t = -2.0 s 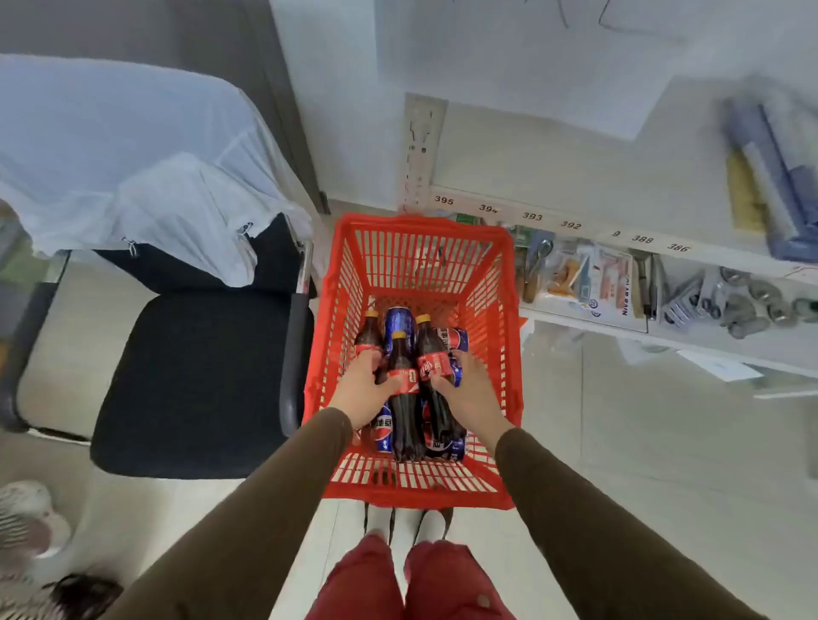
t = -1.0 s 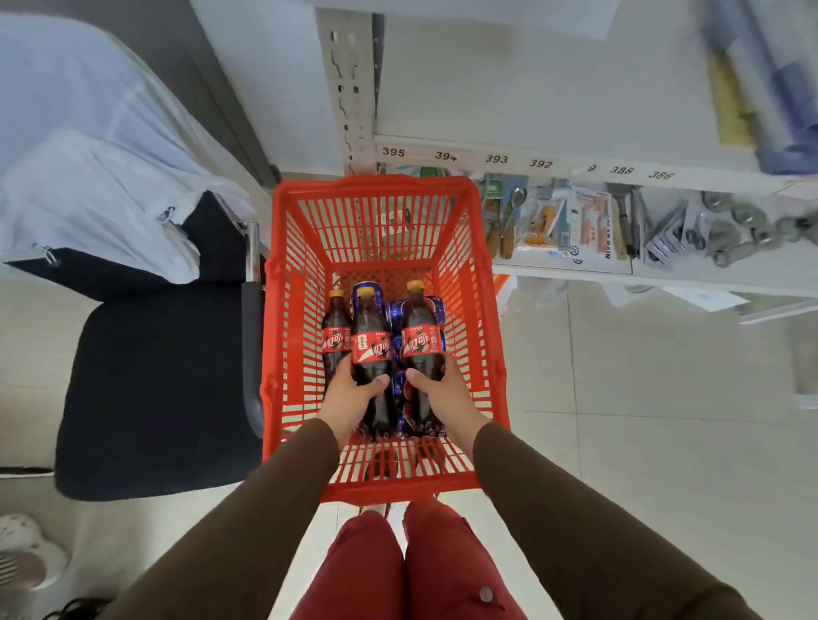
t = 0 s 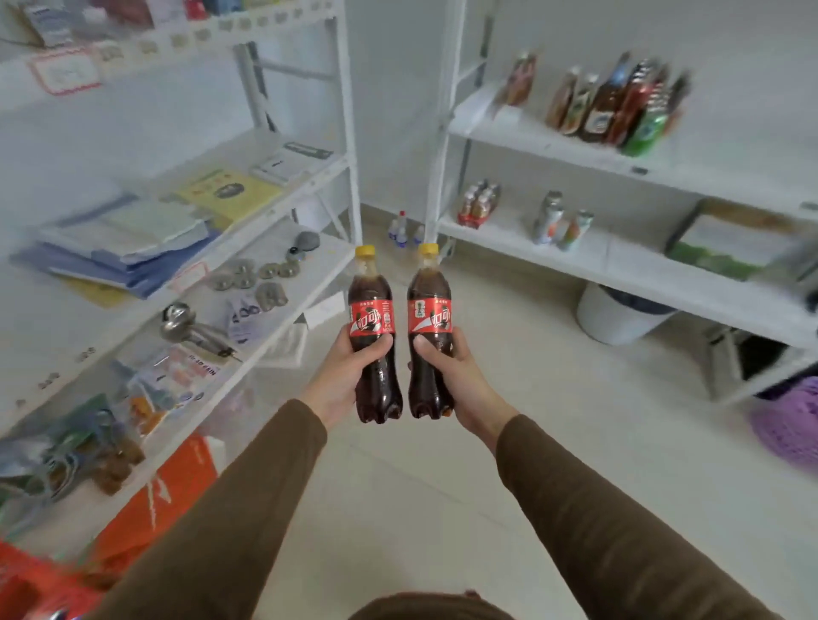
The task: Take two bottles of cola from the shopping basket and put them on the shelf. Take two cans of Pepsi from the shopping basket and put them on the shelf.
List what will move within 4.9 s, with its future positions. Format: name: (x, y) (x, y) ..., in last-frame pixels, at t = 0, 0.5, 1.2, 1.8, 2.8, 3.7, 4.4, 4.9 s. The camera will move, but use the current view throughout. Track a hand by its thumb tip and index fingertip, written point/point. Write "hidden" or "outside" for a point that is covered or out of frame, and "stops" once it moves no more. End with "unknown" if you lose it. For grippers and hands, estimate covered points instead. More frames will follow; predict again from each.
cola bottle with yellow cap: (373, 336) (609, 257) (760, 146) (764, 87) (744, 83) (781, 72) hidden hidden
cola bottle with yellow cap: (429, 332) (673, 263) (814, 148) (808, 87) (774, 87) (806, 77) hidden hidden
left hand: (395, 336)/(380, 322) (623, 269)/(596, 262) (762, 163)/(748, 157) (761, 108)/(749, 96) (736, 108)/(726, 93) (721, 162)/(708, 139) (614, 289)/(583, 264) (490, 474)/(438, 475)
right hand: (415, 340)/(426, 330) (648, 270)/(653, 269) (787, 164)/(790, 166) (782, 108)/(789, 106) (747, 110)/(761, 101) (740, 154)/(746, 135) (631, 270)/(611, 242) (498, 437)/(458, 409)

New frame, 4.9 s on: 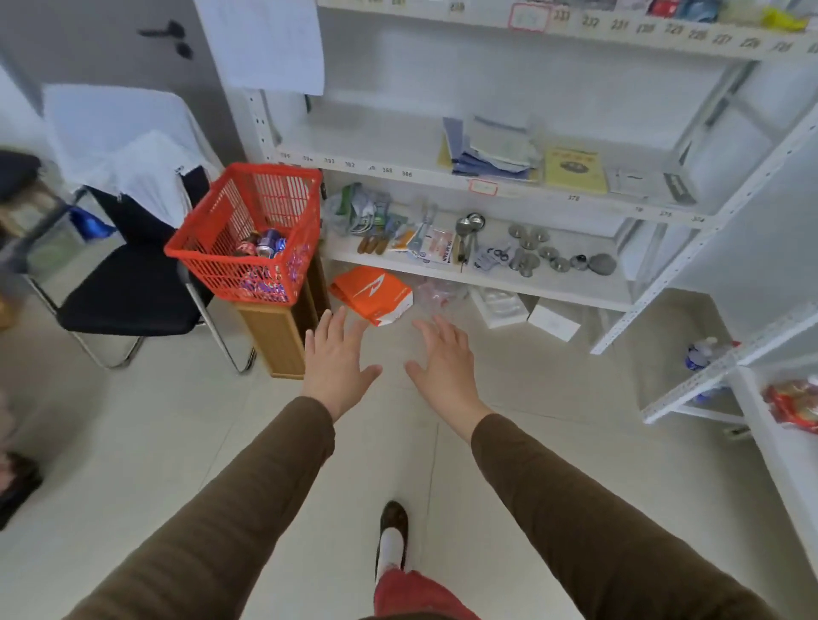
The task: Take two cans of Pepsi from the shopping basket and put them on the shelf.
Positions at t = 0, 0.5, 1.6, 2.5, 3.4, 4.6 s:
blue Pepsi can: (268, 242) (268, 242) (268, 242) (271, 242) (253, 174) (577, 366)
blue Pepsi can: hidden (289, 242) (289, 242) (290, 243) (279, 184) (622, 443)
left hand: (378, 363)/(363, 317) (281, 265)/(263, 235) (243, 225)/(238, 216) (275, 228)/(263, 235) (256, 166)/(256, 166) (604, 356)/(606, 383)
right hand: (408, 361)/(418, 322) (296, 255)/(302, 229) (266, 226)/(281, 222) (278, 245)/(293, 237) (268, 177)/(285, 180) (650, 414)/(643, 439)

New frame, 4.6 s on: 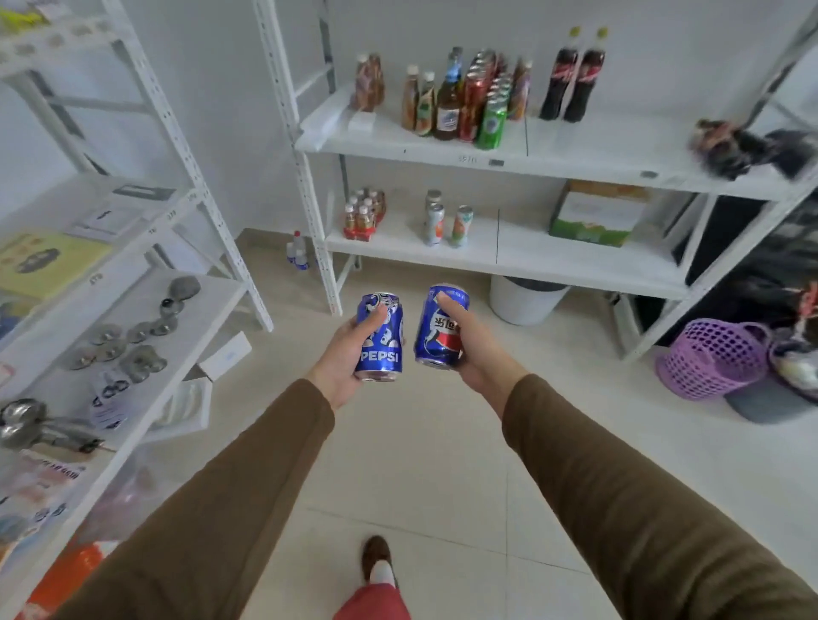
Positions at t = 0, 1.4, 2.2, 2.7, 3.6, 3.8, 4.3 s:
blue Pepsi can: (380, 336) (614, 116) (622, 96) (615, 98) (627, 89) (627, 89) hidden
blue Pepsi can: (442, 326) (639, 115) (643, 100) (637, 104) (654, 88) (654, 88) hidden
left hand: (392, 311)/(393, 320) (629, 103)/(618, 114) (629, 100)/(618, 89) (621, 105)/(609, 91) (584, 114)/(570, 93) (546, 147)/(529, 122) (441, 295)/(402, 288)
right hand: (434, 299)/(437, 312) (637, 115)/(628, 123) (636, 111)/(645, 98) (633, 116)/(638, 103) (585, 112)/(587, 92) (548, 145)/(542, 124) (448, 273)/(422, 251)

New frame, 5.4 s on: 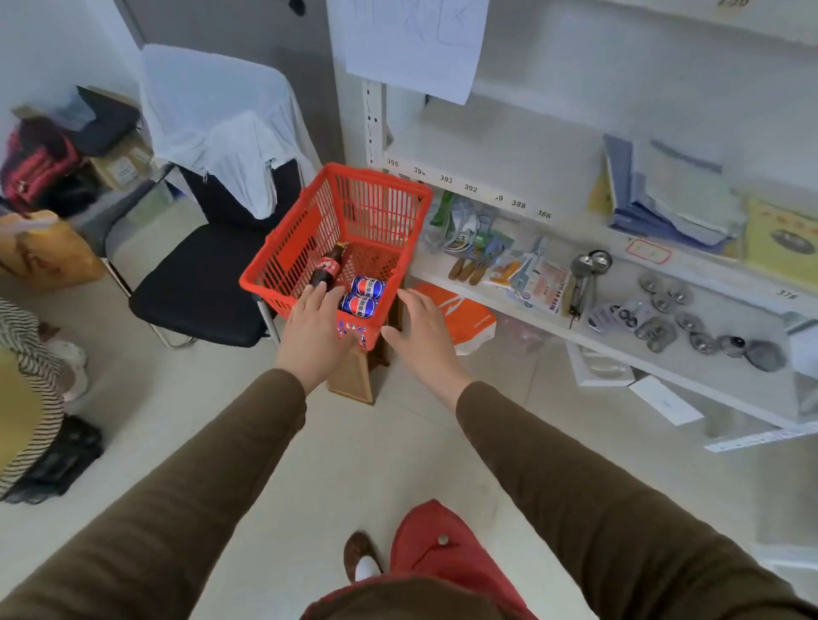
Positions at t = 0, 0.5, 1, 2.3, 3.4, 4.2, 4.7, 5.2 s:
blue Pepsi can: (368, 286) (368, 286) (368, 286) (374, 215) outside hidden hidden hidden
blue Pepsi can: (358, 304) (358, 304) (358, 304) (339, 226) (799, 587) hidden hidden hidden
left hand: (358, 331)/(336, 285) (340, 262)/(330, 234) (341, 286)/(339, 271) (343, 242)/(348, 228) (810, 587)/outside unknown
right hand: (385, 327)/(399, 292) (359, 244)/(374, 224) (358, 267)/(372, 255) (361, 217)/(379, 210) outside unknown

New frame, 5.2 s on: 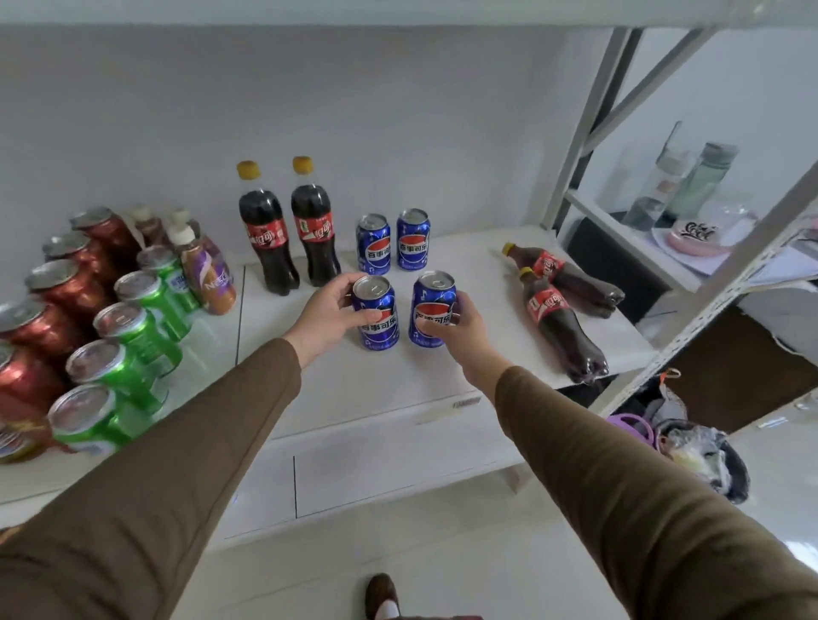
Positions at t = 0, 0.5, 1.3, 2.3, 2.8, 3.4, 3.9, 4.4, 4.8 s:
blue Pepsi can: (433, 308) (425, 262) stops
blue Pepsi can: (374, 312) (382, 270) stops
left hand: (383, 317)/(373, 281) (390, 272)/(378, 240) (387, 282)/(367, 241) outside unknown
right hand: (417, 320)/(439, 294) (416, 276)/(431, 249) (417, 289)/(449, 257) outside unknown

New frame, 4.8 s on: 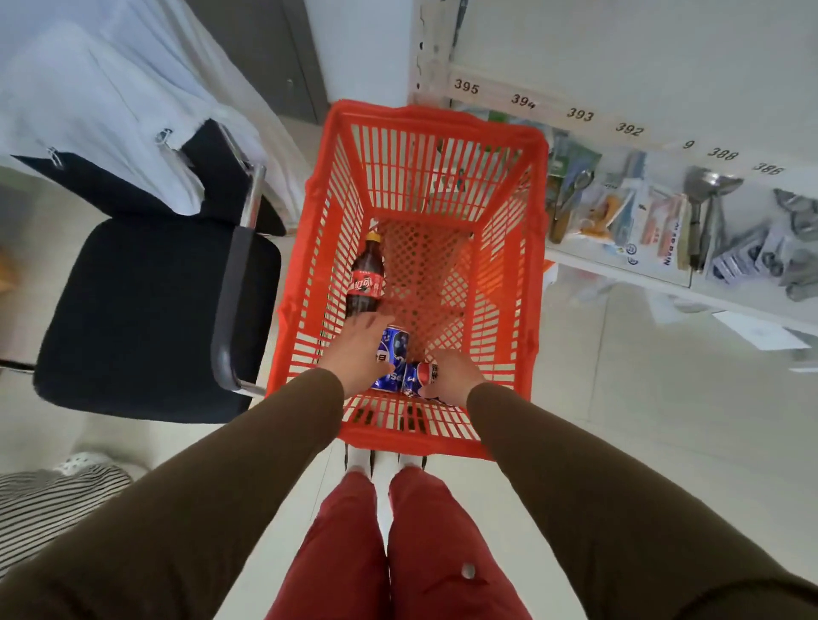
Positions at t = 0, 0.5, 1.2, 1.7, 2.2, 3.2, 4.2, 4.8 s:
blue Pepsi can: (390, 358) (388, 359) (388, 364) (408, 318) (619, 215) outside hidden hidden
blue Pepsi can: (426, 378) (428, 367) (461, 331) (473, 309) (768, 310) hidden hidden hidden
left hand: (390, 363)/(390, 315) (379, 368)/(385, 323) (368, 354)/(415, 349) (392, 326)/(412, 289) (626, 256)/(609, 205) unknown
right hand: (419, 391)/(431, 353) (420, 388)/(437, 350) (443, 328)/(468, 314) (458, 303)/(485, 294) (733, 287)/outside unknown

